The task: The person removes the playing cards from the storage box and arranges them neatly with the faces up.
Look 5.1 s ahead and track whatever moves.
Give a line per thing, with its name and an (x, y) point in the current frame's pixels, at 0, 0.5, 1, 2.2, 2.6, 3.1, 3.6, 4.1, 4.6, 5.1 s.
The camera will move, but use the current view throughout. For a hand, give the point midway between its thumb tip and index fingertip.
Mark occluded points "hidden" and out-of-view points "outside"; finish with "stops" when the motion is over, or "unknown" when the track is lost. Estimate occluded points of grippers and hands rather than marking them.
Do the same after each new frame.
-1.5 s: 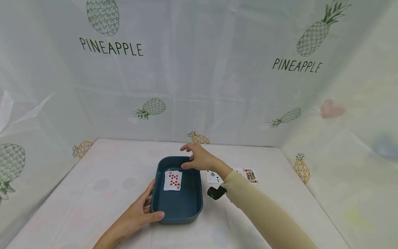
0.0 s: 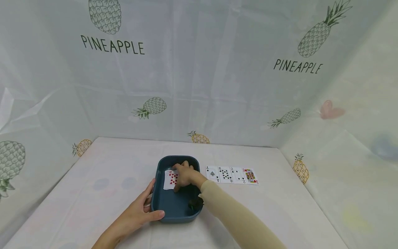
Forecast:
ten of hearts playing card: (173, 180) (175, 177) (178, 173) (258, 171) (266, 177) stops
right hand: (173, 182) (173, 181) (174, 177) (258, 174) (268, 180) (267, 181) (267, 180) (266, 180) (249, 166) (195, 156)

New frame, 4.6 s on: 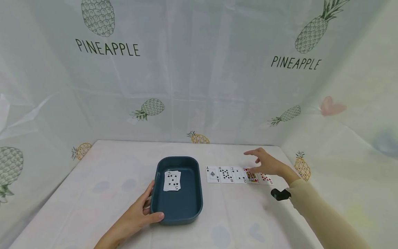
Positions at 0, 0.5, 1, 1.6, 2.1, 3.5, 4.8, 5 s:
five of spades playing card: (173, 181) (173, 181) (173, 181) (173, 181) (171, 181) (191, 173) (220, 189) (218, 191)
right hand: (249, 165) (194, 157) (166, 169) (169, 179) (170, 183) (188, 175) (218, 192) (217, 194)

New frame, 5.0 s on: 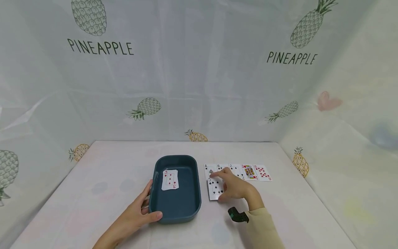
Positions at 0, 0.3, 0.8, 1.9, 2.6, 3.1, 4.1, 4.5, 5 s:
right hand: (215, 191) (215, 195) (215, 195) (213, 192) (183, 164) (166, 170) (168, 181) stops

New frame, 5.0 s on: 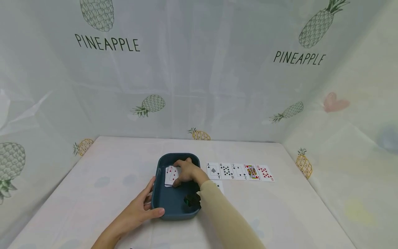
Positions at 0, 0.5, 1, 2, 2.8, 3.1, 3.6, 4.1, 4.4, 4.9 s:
three of diamonds playing card: (173, 175) (177, 171) (206, 168) (233, 190) (232, 191) (232, 191) (231, 188) stops
right hand: (172, 177) (175, 174) (206, 171) (234, 193) (233, 194) (233, 195) (229, 186) (192, 168) (174, 167) (168, 174)

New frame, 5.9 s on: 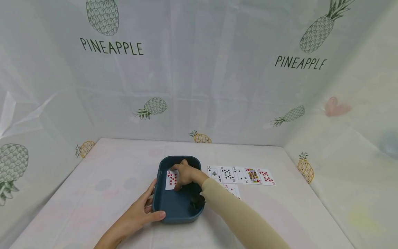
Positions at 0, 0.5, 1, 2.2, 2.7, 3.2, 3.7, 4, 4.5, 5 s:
nine of hearts playing card: (173, 180) (175, 178) (181, 171) (245, 188) (249, 194) stops
right hand: (172, 182) (174, 180) (180, 174) (246, 192) (251, 198) (250, 199) (250, 199) (245, 192) (203, 171) (175, 167)

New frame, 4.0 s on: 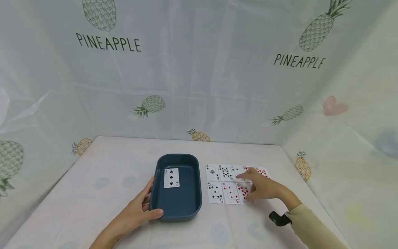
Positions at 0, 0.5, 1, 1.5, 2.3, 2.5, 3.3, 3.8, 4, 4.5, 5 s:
three of clubs playing card: (172, 178) (172, 178) (172, 178) (172, 178) (171, 178) (171, 178) (173, 177) (177, 174) (181, 173) (199, 171) (225, 174)
right hand: (243, 191) (201, 170) (173, 165) (167, 173) (169, 180) (169, 180) (170, 179) (174, 177) (178, 176) (197, 173) (224, 177)

